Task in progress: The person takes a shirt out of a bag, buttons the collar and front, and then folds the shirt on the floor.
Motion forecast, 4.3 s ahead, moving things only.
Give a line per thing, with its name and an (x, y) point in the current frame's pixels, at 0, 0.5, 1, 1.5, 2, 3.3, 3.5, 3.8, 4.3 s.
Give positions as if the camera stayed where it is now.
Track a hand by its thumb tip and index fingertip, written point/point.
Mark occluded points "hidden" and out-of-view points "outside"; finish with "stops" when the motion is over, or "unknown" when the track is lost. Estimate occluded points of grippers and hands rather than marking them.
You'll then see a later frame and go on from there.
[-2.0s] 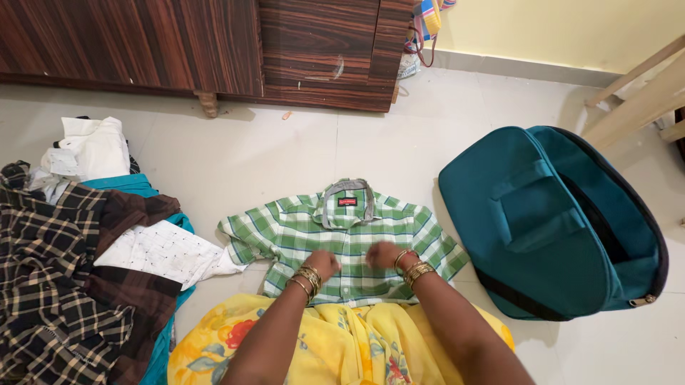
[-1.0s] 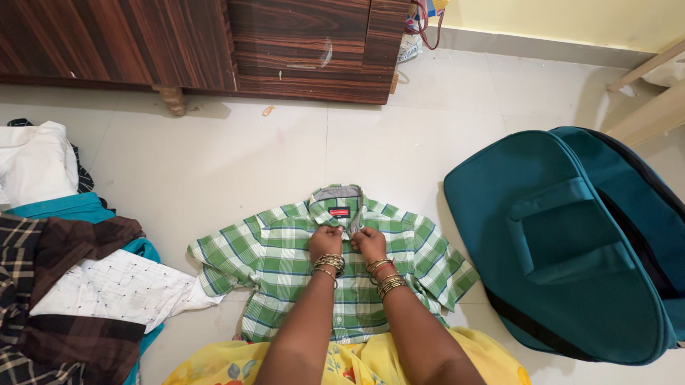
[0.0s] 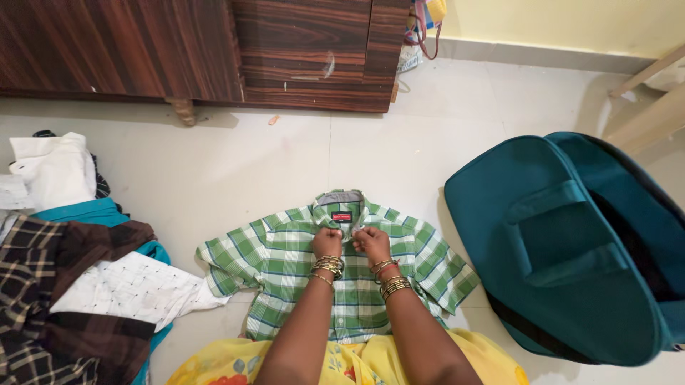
green and white plaid shirt: (345, 274) (338, 279) (333, 279) (334, 278) (334, 279) stops
left hand: (341, 228)/(337, 231) (336, 259)/(332, 258) (331, 257)/(330, 257) (330, 257)/(329, 258) (330, 257)/(330, 258) (327, 257)/(320, 238) (324, 255)/(316, 239) stops
right hand: (357, 231)/(357, 234) (342, 265)/(346, 267) (336, 260)/(335, 262) (335, 262)/(336, 265) (340, 261)/(338, 263) (330, 262)/(333, 263) (329, 264)/(333, 263) (333, 261)/(334, 260) (338, 258)/(339, 260)

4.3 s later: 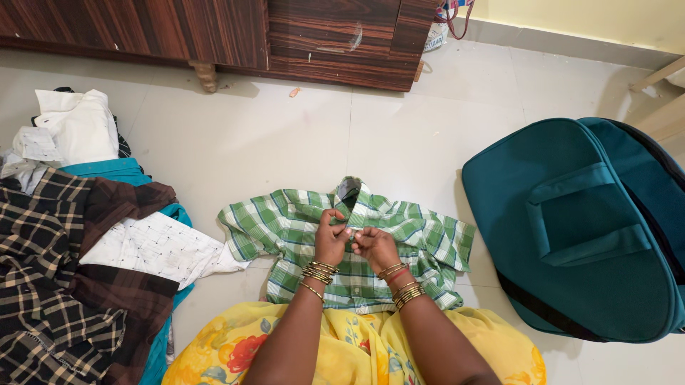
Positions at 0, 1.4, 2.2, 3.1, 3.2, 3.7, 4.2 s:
left hand: (350, 229)/(341, 218) (293, 193)/(291, 189) (354, 204)/(351, 192) (344, 213)/(354, 202) (345, 215)/(354, 204) (345, 219)/(351, 206) (337, 210)/(347, 203)
right hand: (359, 233)/(360, 235) (395, 206)/(406, 192) (380, 211)/(393, 192) (382, 208)/(393, 192) (385, 200)/(392, 190) (351, 200)/(355, 200) (380, 180)/(382, 175)

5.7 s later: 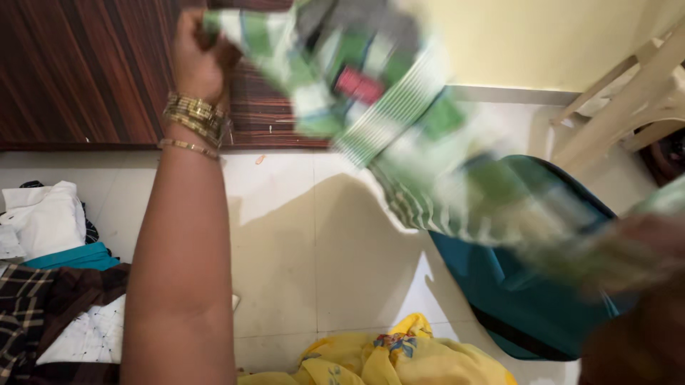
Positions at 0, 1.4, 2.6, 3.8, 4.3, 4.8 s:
green and white plaid shirt: (428, 144) (334, 242) stops
teal travel bag: (524, 283) (562, 261) (547, 248) stops
left hand: (233, 37)/(221, 19) (244, 306)/(223, 281) (271, 313)/(244, 266) (256, 281)/(238, 253) (259, 271)/(236, 249) (258, 276)/(235, 254)
right hand: (526, 304)/(525, 272) (470, 256)/(479, 235) (383, 260)/(388, 245) (404, 243)/(419, 230) (290, 231)/(286, 212) (388, 175)/(399, 162)

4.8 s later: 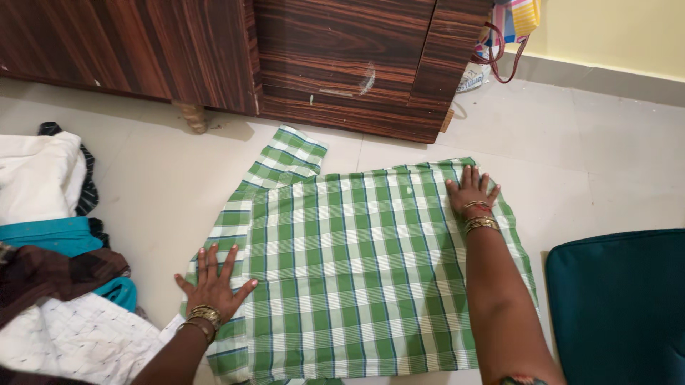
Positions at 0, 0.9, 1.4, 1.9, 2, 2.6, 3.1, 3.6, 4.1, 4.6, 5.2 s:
green and white plaid shirt: (364, 273) (364, 273) (364, 273) (349, 294) (347, 293) (343, 285) (350, 264) (354, 263) (357, 265) (357, 272) (359, 280)
left hand: (255, 281)/(234, 248) (256, 278)/(237, 243) (182, 305)/(177, 294) (237, 359)/(232, 334) (239, 350)/(235, 327) (257, 329)/(261, 323) (254, 343)/(243, 340) (246, 356)/(232, 352) (240, 372)/(230, 365) (235, 380)/(216, 359) (300, 356)/(289, 308)
right hand: (446, 181)/(465, 165) (421, 287)/(441, 257) (377, 374)/(383, 365) outside outside (316, 291)/(321, 283) (442, 358)/(444, 330) (507, 362)/(513, 348) (500, 335)/(506, 345) (506, 339)/(520, 344) (319, 360)/(323, 322)

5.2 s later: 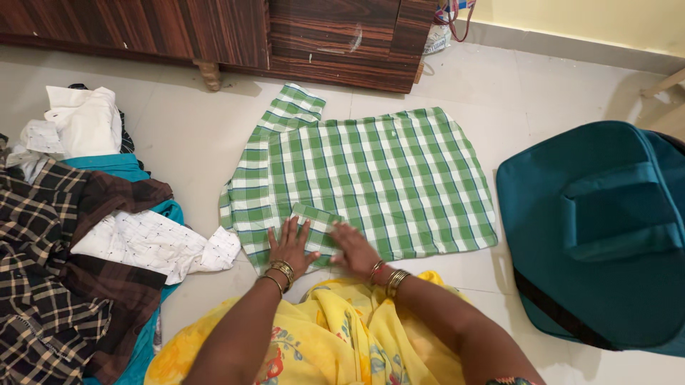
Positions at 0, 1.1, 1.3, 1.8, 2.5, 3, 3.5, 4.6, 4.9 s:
green and white plaid shirt: (362, 189) (369, 197) (359, 194) (360, 203) (350, 190) (353, 182) (356, 179) (353, 199) (353, 199)
left hand: (319, 254)/(307, 221) (313, 276)/(304, 240) (285, 293)/(284, 261) (265, 289)/(270, 276) (266, 229)/(262, 232) (259, 219)/(259, 218) (302, 224)/(295, 211) (317, 251)/(321, 228) (312, 261)/(320, 241)
right hand: (335, 253)/(335, 228) (463, 244)/(470, 218) (477, 261)/(470, 240) (483, 250)/(476, 248) (465, 180)/(462, 175) (458, 175)/(457, 172) (434, 177)/(445, 166) (431, 216)/(443, 193) (437, 245)/(447, 220)

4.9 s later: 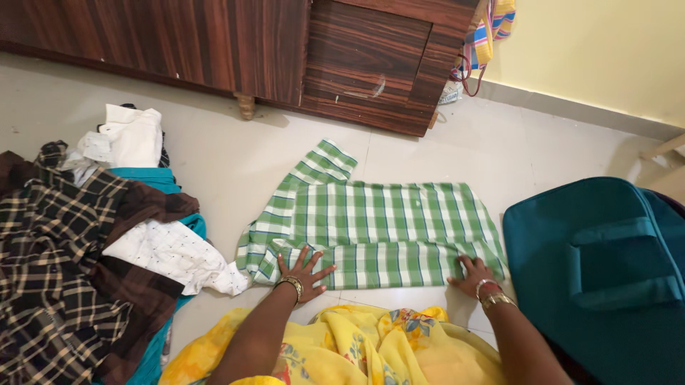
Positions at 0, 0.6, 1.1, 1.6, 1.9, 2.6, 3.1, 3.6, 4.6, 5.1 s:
green and white plaid shirt: (371, 233) (371, 233) (369, 231) (368, 239) (373, 243) (374, 252) (374, 252) (374, 252) (382, 238) (371, 246)
left hand: (324, 287)/(333, 267) (318, 260)/(312, 234) (317, 255)/(311, 232) (318, 255)/(305, 239) (317, 255)/(302, 234) (316, 256)/(308, 231) (317, 257)/(309, 232) (311, 212)/(302, 200) (312, 177)/(308, 173) (292, 224)/(295, 217)
right hand: (446, 281)/(456, 257) (402, 212)/(410, 210) (354, 171)/(353, 166) (357, 208)/(353, 207) (310, 221)/(312, 198) (389, 224)/(392, 206) (461, 220)/(469, 205) (466, 218)/(476, 203) (497, 203)/(494, 199) (492, 249)/(489, 241)

